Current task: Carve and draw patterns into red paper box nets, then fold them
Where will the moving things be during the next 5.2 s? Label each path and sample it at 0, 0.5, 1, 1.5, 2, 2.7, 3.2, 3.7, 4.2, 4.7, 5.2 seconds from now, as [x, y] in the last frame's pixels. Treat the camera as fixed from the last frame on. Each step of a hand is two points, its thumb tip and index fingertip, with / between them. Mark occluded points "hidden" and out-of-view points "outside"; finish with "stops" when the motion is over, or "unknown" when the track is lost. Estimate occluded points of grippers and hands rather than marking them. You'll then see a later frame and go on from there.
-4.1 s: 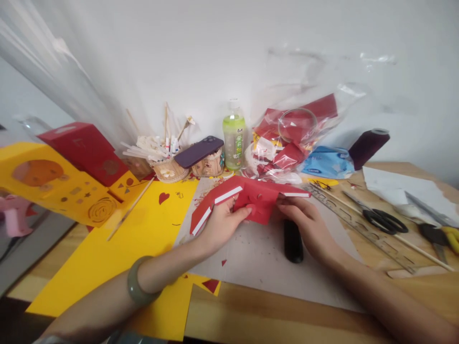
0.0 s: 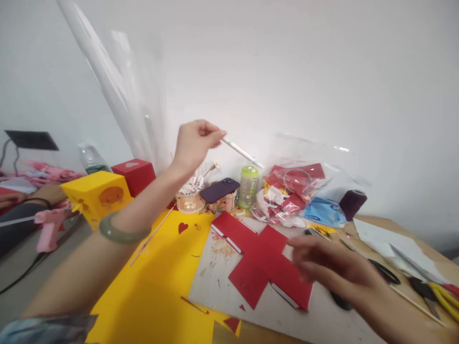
white marker with green tip: [240, 151] [309, 240] [343, 247] [292, 263] [290, 272] stops
left hand: [222, 138]/[221, 140] [275, 243]/[268, 239] [241, 259]/[236, 272] [243, 284]/[247, 273] [242, 286]/[247, 278] stops
right hand: [295, 264]/[283, 240] [284, 226]/[287, 245] [308, 235]/[308, 247] [263, 257]/[273, 263] [261, 265]/[271, 273] stops

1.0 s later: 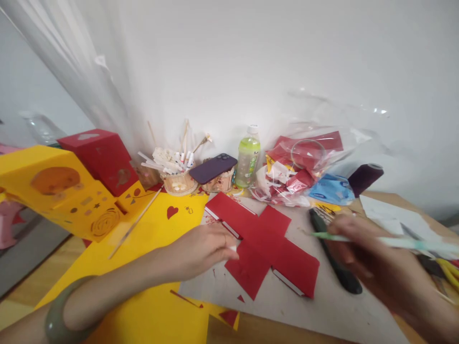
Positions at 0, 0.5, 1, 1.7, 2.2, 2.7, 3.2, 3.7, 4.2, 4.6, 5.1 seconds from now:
red paper box net: [264, 243] [260, 236] stops
white marker with green tip: [384, 242] [301, 252] [297, 262] [298, 265] stops
left hand: [241, 253]/[234, 266] [242, 273]/[246, 260] [241, 276]/[246, 265] stops
right hand: [331, 224]/[327, 238] [266, 245]/[277, 250] [263, 252]/[274, 261] stops

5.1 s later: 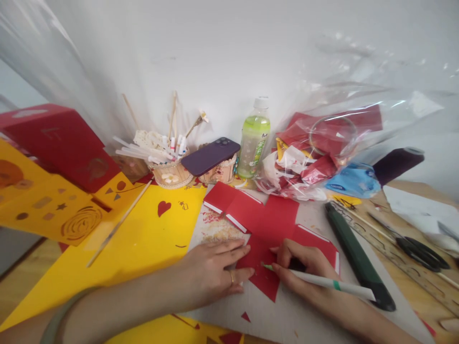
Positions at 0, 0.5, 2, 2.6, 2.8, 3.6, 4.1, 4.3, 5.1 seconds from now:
white marker with green tip: [319, 280] [319, 280] [320, 280] [317, 281] [319, 281] [337, 277] [321, 278] stops
right hand: [274, 262]/[289, 275] [273, 260]/[287, 273] [274, 260]/[290, 273] [273, 263]/[288, 275] [273, 264]/[289, 277] [281, 255]/[296, 268] [274, 264]/[291, 275] [275, 263]/[291, 274] [272, 263]/[287, 276]

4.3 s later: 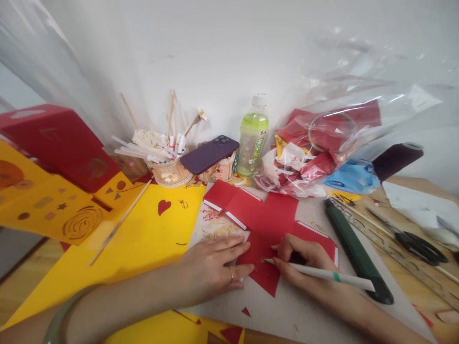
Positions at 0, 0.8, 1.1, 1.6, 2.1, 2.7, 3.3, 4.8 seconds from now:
red paper box net: [270, 233] [269, 233] [270, 233] [269, 233] [269, 233] [269, 233] [277, 239] [271, 233]
white marker with green tip: [319, 272] [317, 273] [315, 272] [317, 274] [315, 274] [318, 272] [362, 246] [319, 269]
left hand: [244, 284]/[249, 267] [244, 284]/[250, 267] [244, 284]/[249, 267] [246, 284]/[250, 267] [244, 285]/[250, 267] [242, 283]/[250, 267] [237, 240]/[244, 233] [247, 250]/[257, 248]
right hand: [275, 259]/[290, 269] [272, 259]/[287, 271] [273, 257]/[286, 269] [273, 260]/[290, 272] [273, 259]/[288, 271] [275, 258]/[289, 269] [313, 221]/[326, 242] [277, 256]/[294, 267]

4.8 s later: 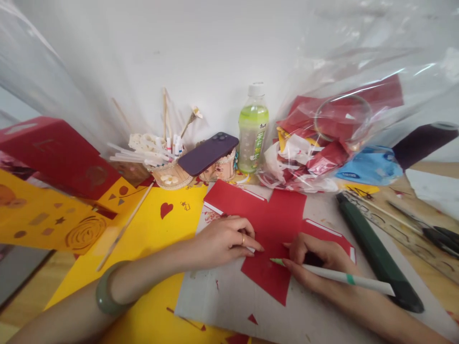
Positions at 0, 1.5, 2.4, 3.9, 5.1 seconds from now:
white marker with green tip: [331, 274] [335, 270] [337, 276] [338, 272] [335, 285]
left hand: [251, 252]/[263, 250] [252, 253]/[263, 250] [251, 252]/[263, 251] [251, 255]/[260, 255] [271, 271]/[270, 258]
right hand: [284, 259]/[303, 272] [286, 251]/[303, 265] [287, 257]/[307, 272] [290, 260]/[313, 269] [287, 277]/[299, 283]

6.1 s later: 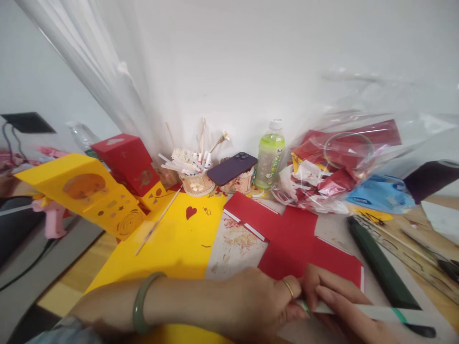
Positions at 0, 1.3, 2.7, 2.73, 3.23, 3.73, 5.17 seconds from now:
white marker with black tip: hidden hidden [256, 116] [278, 122] [384, 289] [445, 261] hidden
left hand: [303, 316]/[294, 299] [201, 157]/[204, 156] [210, 100]/[213, 108] [220, 107]/[223, 119] [339, 290]/[317, 280] [248, 237]/[241, 252] [260, 258]/[272, 265]
right hand: [322, 289]/[317, 308] [313, 259]/[309, 269] [309, 271]/[303, 268] [311, 274]/[300, 263] [365, 261]/[339, 280] [430, 230]/[381, 247] unknown

